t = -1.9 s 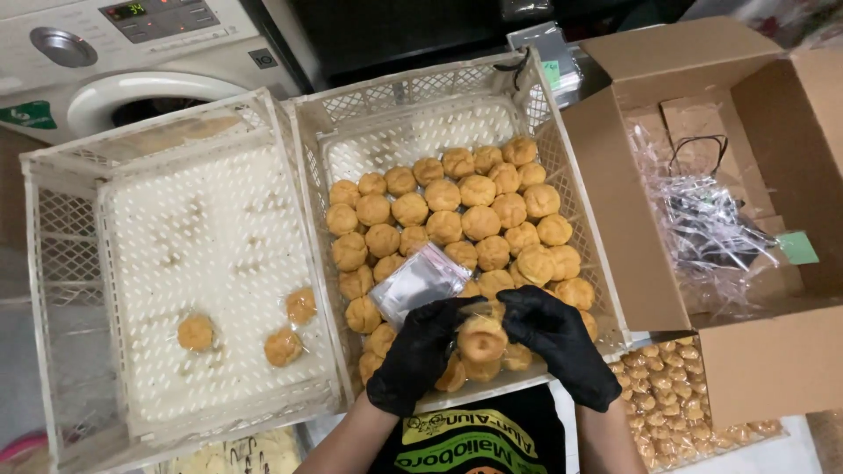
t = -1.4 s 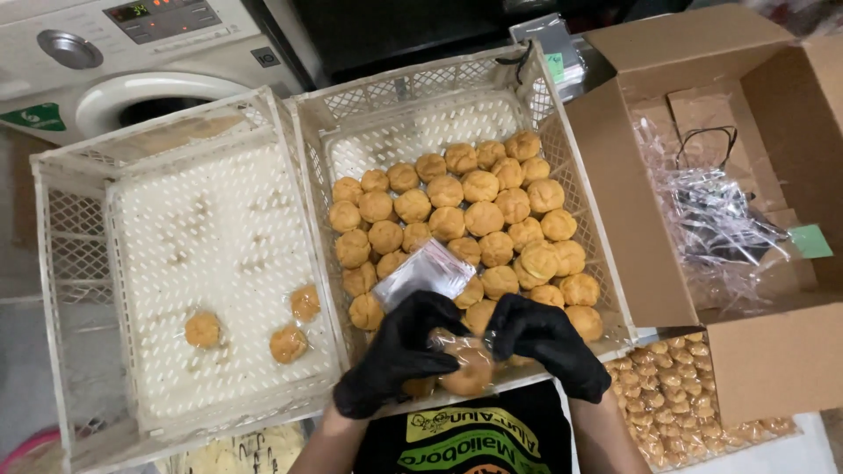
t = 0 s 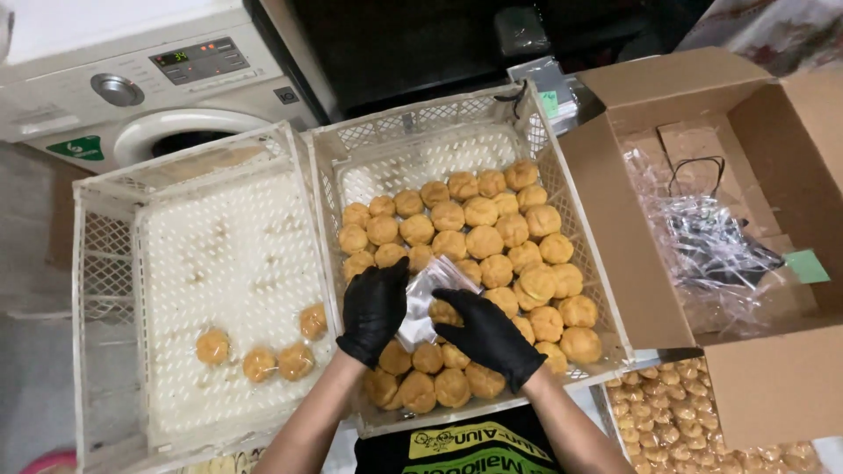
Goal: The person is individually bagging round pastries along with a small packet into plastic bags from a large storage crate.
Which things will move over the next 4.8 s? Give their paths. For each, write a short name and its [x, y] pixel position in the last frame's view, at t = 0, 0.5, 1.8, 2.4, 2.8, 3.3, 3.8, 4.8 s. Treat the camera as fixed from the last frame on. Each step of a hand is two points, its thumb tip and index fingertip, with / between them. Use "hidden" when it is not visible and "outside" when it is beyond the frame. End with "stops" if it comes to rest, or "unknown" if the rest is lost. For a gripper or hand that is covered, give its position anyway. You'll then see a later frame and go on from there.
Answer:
round golden pastry: [445, 312] [491, 290] [484, 342] [474, 345] [480, 345] [501, 369] [490, 358] [478, 354]
small clear plastic bag: [419, 287] [464, 308] [473, 348] [470, 350] [480, 340] [503, 363] [491, 354] [480, 349]
left hand: [404, 279]/[400, 262] [465, 322]/[467, 298] [494, 362]/[493, 323] [498, 352]/[498, 322] [492, 329]/[491, 295] [504, 348]/[514, 317] [492, 336]/[502, 313] [464, 332]/[484, 318]
right hand: [438, 327]/[434, 292] [483, 297]/[504, 275] [498, 348]/[497, 325] [500, 358]/[484, 338] [509, 320]/[506, 304] [537, 315]/[545, 301] [807, 211]/[818, 194] [500, 346]/[497, 299]

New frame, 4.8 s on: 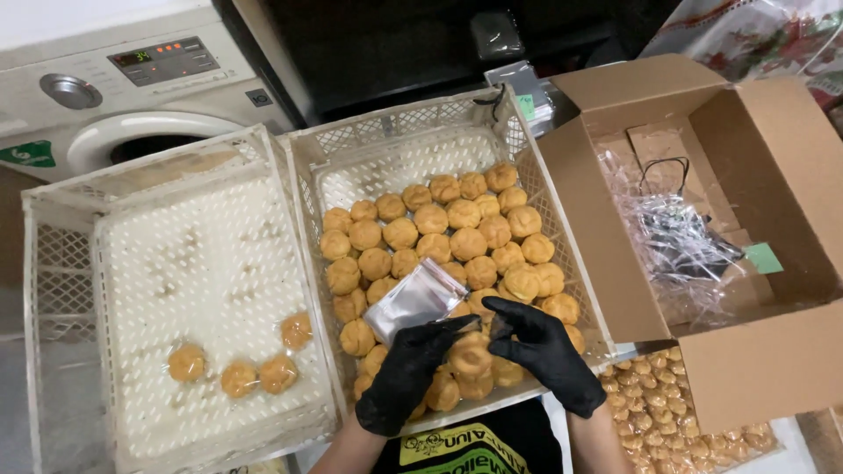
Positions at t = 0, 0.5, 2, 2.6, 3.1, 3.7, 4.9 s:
round golden pastry: [470, 355] [427, 391] [236, 319] stops
round golden pastry: [522, 282] [522, 282] [519, 300] [493, 309] [482, 326] [482, 344] [478, 386]
small clear plastic bag: [472, 350] [427, 387] [236, 319] stops
small clear plastic bag: hidden hidden [410, 291] [473, 313] [470, 336] [474, 349] [483, 376]
left hand: [454, 334]/[472, 319] [419, 384]/[415, 356] [397, 279]/[403, 270] [460, 329]/[479, 310] [477, 345]/[471, 315] [480, 351]/[476, 321] [497, 364]/[497, 329]
right hand: [488, 346]/[484, 299] [484, 374]/[477, 384] [508, 314]/[516, 278] [499, 301]/[515, 301] [495, 339]/[495, 311] [499, 356]/[489, 323] [496, 327]/[506, 324]

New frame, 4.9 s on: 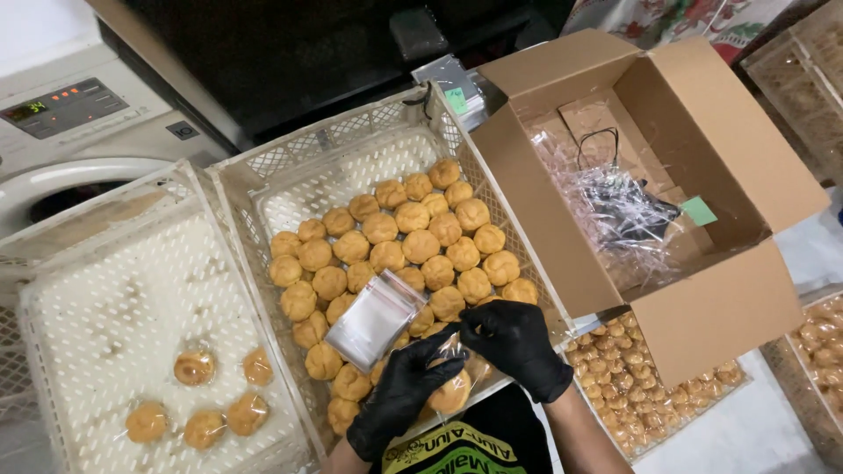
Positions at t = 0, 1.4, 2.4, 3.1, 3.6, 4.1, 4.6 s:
round golden pastry: [448, 388] [423, 374] [441, 357] [223, 370] [193, 383] stops
round golden pastry: [444, 172] [444, 172] [444, 172] [444, 172] [429, 208] [413, 247] [391, 324]
small clear plastic bag: [452, 377] [427, 369] [440, 352] [223, 370] [193, 383] stops
left hand: [462, 363]/[460, 328] [412, 353]/[410, 313] [407, 339]/[424, 323] [265, 365]/[202, 321] [397, 330]/[319, 274] [371, 276]/[366, 268] [358, 301]/[368, 283]
right hand: [456, 327]/[465, 322] [640, 151]/[645, 138] [454, 341]/[437, 323] [434, 245]/[434, 235] [442, 192]/[442, 162] [405, 260]/[396, 220] [389, 328]/[378, 303]

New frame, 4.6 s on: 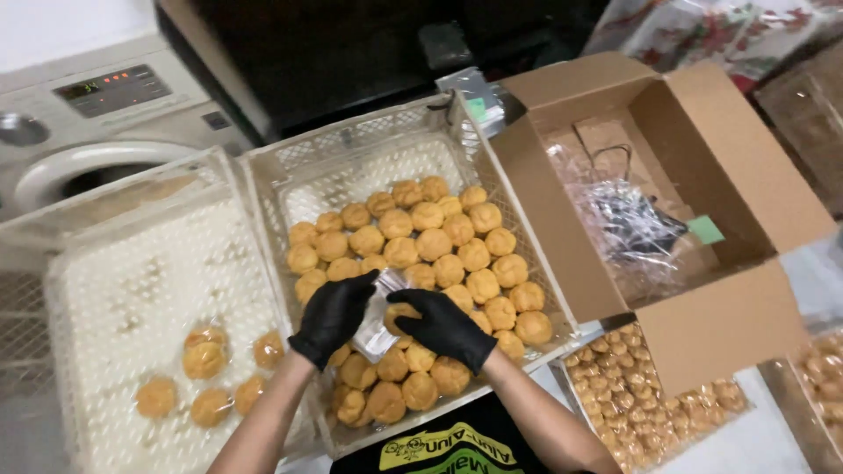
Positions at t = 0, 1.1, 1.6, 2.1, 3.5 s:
round golden pastry: [399, 317] [465, 282] [433, 302] [434, 316] [443, 360]
small clear plastic bag: [379, 300] [416, 304] [404, 328] [411, 337] [446, 357]
left hand: [368, 294]/[379, 278] [406, 309]/[403, 284] [421, 331]/[406, 299] [436, 342]/[415, 301] [447, 338]/[444, 305]
right hand: [397, 321]/[387, 296] [466, 285]/[480, 281] [443, 318]/[437, 286] [451, 324]/[442, 298] [446, 310]/[449, 295]

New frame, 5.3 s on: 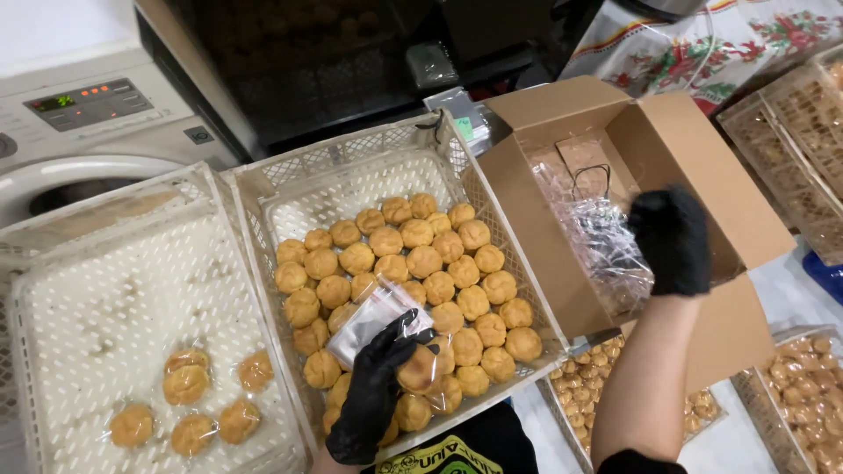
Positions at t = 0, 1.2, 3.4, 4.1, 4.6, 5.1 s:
round golden pastry: [420, 370] [430, 399] [231, 375] stops
stack of clear plastic bags: [373, 320] [373, 320] [371, 291] [387, 301] [375, 337] [375, 337]
small clear plastic bag: [424, 367] [431, 396] [231, 375] stops
left hand: [412, 346]/[412, 314] [414, 400]/[416, 366] [376, 293]/[358, 271] [383, 294]/[370, 276] [370, 310]/[371, 289] [373, 316]/[373, 296]
right hand: [646, 209]/[649, 228] [458, 392]/[454, 405] unknown

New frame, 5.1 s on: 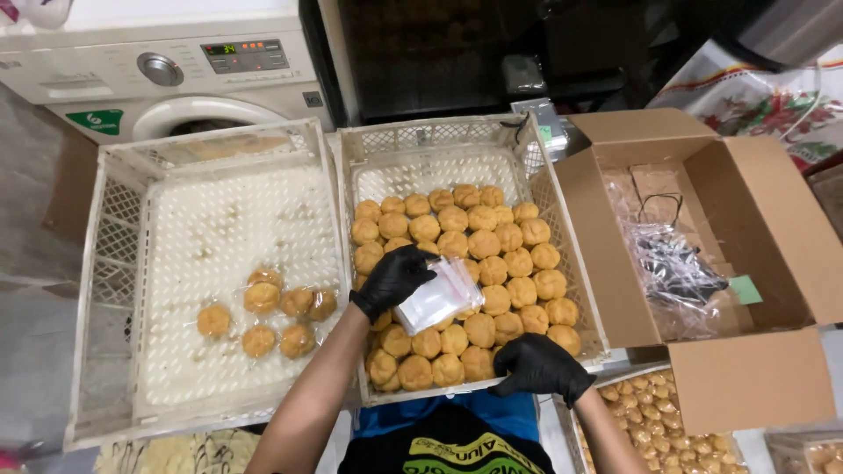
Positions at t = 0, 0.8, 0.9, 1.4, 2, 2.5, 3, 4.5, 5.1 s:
round golden pastry: [491, 196] [488, 193] [489, 191] [490, 256] [486, 277] [485, 291] [469, 314] [463, 300] [471, 321]
small clear plastic bag: [441, 279] [424, 250] [425, 244] [468, 267] [471, 280] [476, 291] [482, 302] [468, 293] [474, 311]
left hand: [433, 273]/[436, 256] [418, 247]/[416, 230] [422, 248]/[416, 227] [469, 278]/[468, 252] [488, 289]/[482, 265] [502, 290]/[502, 264] [489, 290]/[487, 269] [452, 263]/[459, 250] [468, 284]/[461, 279]
right hand: [499, 393]/[502, 378] [477, 200]/[494, 184] [478, 198]/[494, 179] [486, 244]/[508, 236] [503, 287]/[506, 267] [504, 297]/[497, 281] [489, 275]/[493, 261] [488, 297]/[497, 287] [485, 288]/[474, 279]

